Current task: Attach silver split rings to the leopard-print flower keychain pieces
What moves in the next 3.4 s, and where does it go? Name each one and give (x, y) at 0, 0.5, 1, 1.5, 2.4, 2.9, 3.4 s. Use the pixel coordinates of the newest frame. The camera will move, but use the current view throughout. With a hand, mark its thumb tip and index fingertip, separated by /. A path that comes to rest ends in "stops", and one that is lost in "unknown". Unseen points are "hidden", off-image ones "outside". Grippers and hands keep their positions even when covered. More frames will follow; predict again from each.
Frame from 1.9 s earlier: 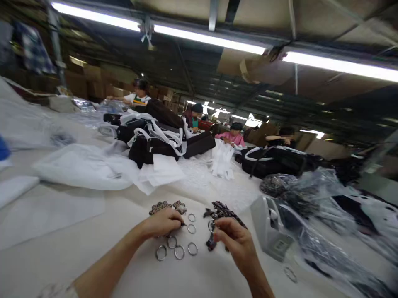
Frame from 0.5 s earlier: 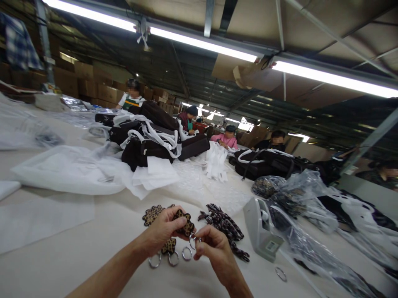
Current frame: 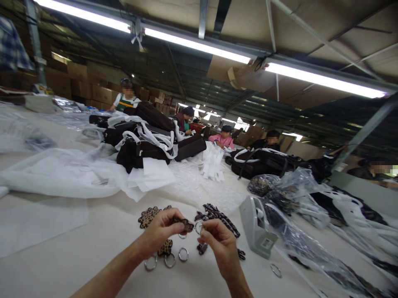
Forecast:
silver split ring: (200, 227) (223, 223) (231, 221) (220, 227) (200, 237) (205, 227) hidden
leopard-print flower piece: (183, 225) (213, 234) (226, 236) (215, 244) (195, 261) (204, 251) hidden
dark braided strap: (202, 247) (198, 251) (194, 255) (186, 255) (185, 237) (189, 236) hidden
right hand: (200, 231)/(202, 229) (226, 226)/(226, 223) (233, 226)/(233, 222) (221, 232)/(223, 228) (201, 241)/(203, 237) (209, 229)/(210, 226) unknown

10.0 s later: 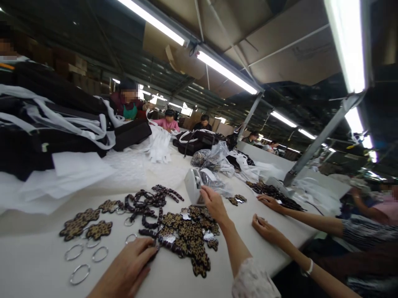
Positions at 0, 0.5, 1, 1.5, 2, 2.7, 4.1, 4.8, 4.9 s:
pile of leopard-print flower pieces: (190, 235) (198, 226) stops
silver split ring: (131, 240) (131, 240) (128, 244) (122, 230) (117, 227) (119, 230) (120, 241) (122, 253) (122, 254)
left hand: (146, 264)/(160, 253) (106, 222)/(115, 219) (94, 217)/(105, 214) (111, 229)/(115, 232) (113, 227)/(112, 230) (118, 222)/(115, 232) (117, 244)/(114, 251) (117, 256)/(115, 261) (118, 254)/(116, 260)
right hand: (202, 192)/(199, 188) (173, 250)/(167, 245) (130, 249)/(125, 251) (120, 227)/(122, 232) (114, 232)/(120, 227) (120, 229)/(123, 229) (123, 251)/(114, 243) (114, 264)/(122, 250) (114, 261)/(122, 249)

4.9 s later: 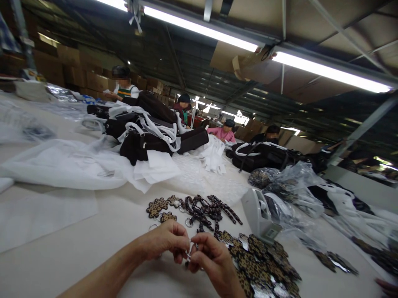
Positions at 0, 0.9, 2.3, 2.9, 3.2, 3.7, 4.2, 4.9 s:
silver split ring: (192, 250) (193, 244) (197, 243) (228, 226) (238, 224) (238, 223) (238, 228) (211, 248)
leopard-print flower piece: (168, 218) (173, 221) (190, 222) (219, 230) (226, 237) (233, 235) (228, 239) (209, 270)
dark braided strap: hidden hidden hidden (211, 243) (215, 249) (233, 275) (209, 286) (196, 257)
left hand: (191, 249)/(189, 253) (175, 226)/(174, 221) (193, 231)/(194, 223) (183, 212)/(189, 217) (204, 219)/(209, 224) (211, 265)/(209, 258) (203, 275)/(202, 282) (200, 246)/(212, 245)
right hand: (188, 254)/(191, 245) (192, 247)/(193, 247) (197, 249)/(197, 247) (225, 229)/(225, 228) (237, 230)/(235, 226) (243, 229)/(241, 226) (239, 231)/(238, 227) (212, 253)/(214, 252)

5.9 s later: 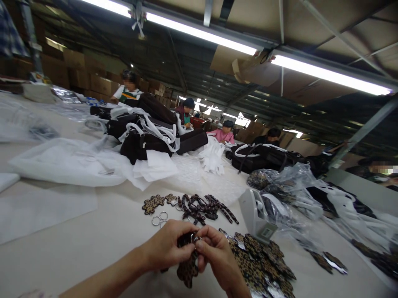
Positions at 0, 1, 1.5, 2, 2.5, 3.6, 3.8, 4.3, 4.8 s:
pile of leopard-print flower pieces: (261, 264) (261, 264) (261, 264) (261, 264) (261, 264) (251, 268) (259, 265) (246, 259) (246, 259)
leopard-print flower piece: (188, 269) (180, 258) (177, 257) (183, 254) (185, 253) (285, 289) (306, 296) (306, 296) hidden
dark braided strap: (180, 245) (166, 253) (164, 253) (164, 248) (162, 257) outside outside outside hidden
silver split ring: (185, 265) (185, 265) (185, 265) (185, 265) (185, 265) (185, 265) (185, 265) (184, 270) (188, 241)
left hand: (191, 246)/(204, 241) (189, 236)/(190, 237) (187, 233)/(187, 229) (184, 226)/(186, 230) (191, 237)/(195, 234) (178, 242)/(185, 247) (175, 235)/(183, 243) (179, 236)/(184, 244) (187, 243)/(184, 245)
right hand: (195, 241)/(197, 243) (189, 242)/(192, 245) (189, 244)/(191, 237) (194, 239)/(195, 236) (195, 237)/(196, 235) (267, 266)/(262, 261) (225, 255)/(218, 255) (188, 267)/(184, 264) (188, 249)/(190, 238)

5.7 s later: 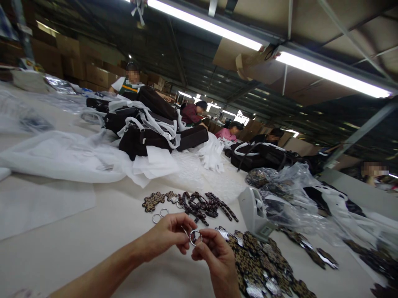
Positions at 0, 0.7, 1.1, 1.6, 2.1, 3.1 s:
silver split ring: (195, 238) (192, 243) (200, 238) (196, 239) (195, 248) (195, 251)
left hand: (190, 241)/(195, 232) (194, 241)/(190, 247) (196, 235)/(194, 241) (196, 241)/(191, 243) (198, 249)/(192, 251) (199, 252)/(191, 252)
right hand: (198, 241)/(199, 235) (192, 254)/(193, 234) (205, 239)/(198, 248) (196, 248)/(199, 234) (193, 259)/(195, 248) (195, 260)/(194, 250)

